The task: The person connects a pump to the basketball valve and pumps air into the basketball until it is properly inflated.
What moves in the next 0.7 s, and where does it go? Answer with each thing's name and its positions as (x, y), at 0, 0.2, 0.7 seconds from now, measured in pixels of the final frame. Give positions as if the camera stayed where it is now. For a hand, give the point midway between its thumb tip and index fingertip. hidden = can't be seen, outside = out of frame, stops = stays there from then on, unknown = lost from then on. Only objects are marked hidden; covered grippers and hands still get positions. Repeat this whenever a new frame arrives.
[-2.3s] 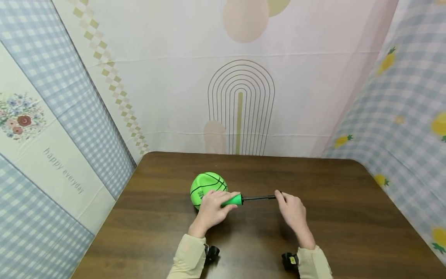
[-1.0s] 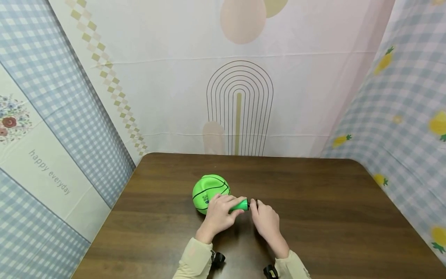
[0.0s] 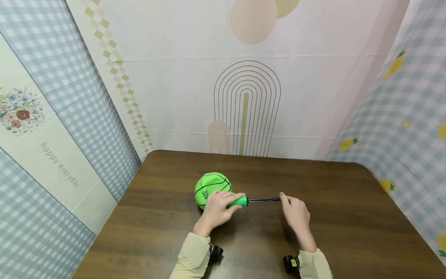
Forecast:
right hand: (285, 200) (285, 201) (263, 205)

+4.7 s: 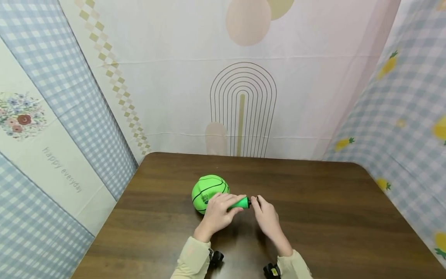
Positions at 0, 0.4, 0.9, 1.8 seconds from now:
right hand: (255, 202) (275, 194) (278, 196) (260, 201)

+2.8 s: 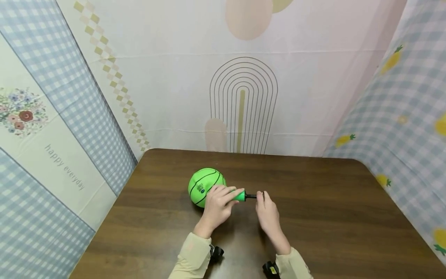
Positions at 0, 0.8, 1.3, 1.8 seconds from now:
right hand: (260, 194) (267, 192) (279, 192) (258, 195)

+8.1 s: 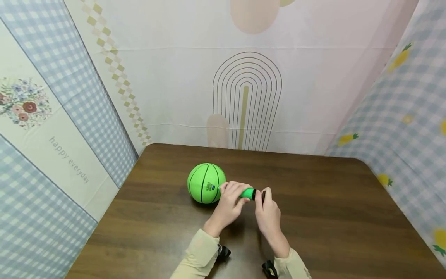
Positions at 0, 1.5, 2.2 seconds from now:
right hand: (260, 194) (260, 194) (269, 194)

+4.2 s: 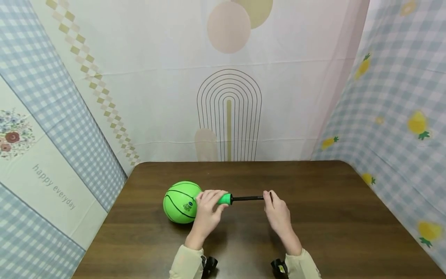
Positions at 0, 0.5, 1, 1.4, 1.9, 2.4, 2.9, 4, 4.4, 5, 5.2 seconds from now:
green hand pump with black plunger: (224, 199) (237, 205) (232, 203) (223, 198) (237, 204) (236, 206) (224, 199) (237, 207) (229, 202) (226, 202) (235, 205)
left hand: (231, 198) (244, 205) (238, 202) (229, 198) (243, 205) (242, 207) (231, 199) (245, 208) (236, 202) (233, 202) (243, 206)
right hand: (267, 198) (250, 205) (250, 205) (265, 196) (247, 197) (247, 207) (269, 199) (248, 205) (258, 203) (263, 199) (260, 205)

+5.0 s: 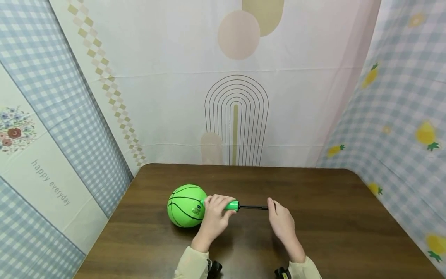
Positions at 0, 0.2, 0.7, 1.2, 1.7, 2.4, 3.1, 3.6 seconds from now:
green hand pump with black plunger: (231, 205) (239, 209) (244, 212) (229, 203) (238, 208) (243, 212) (231, 200) (235, 203)
small green basketball: (187, 205) (193, 206) (196, 209) (186, 207) (191, 208) (194, 209) (188, 205) (191, 206)
left hand: (238, 205) (248, 209) (252, 213) (236, 203) (246, 208) (251, 212) (237, 200) (244, 203)
right hand: (268, 204) (265, 209) (258, 212) (275, 206) (266, 208) (256, 212) (276, 202) (269, 203)

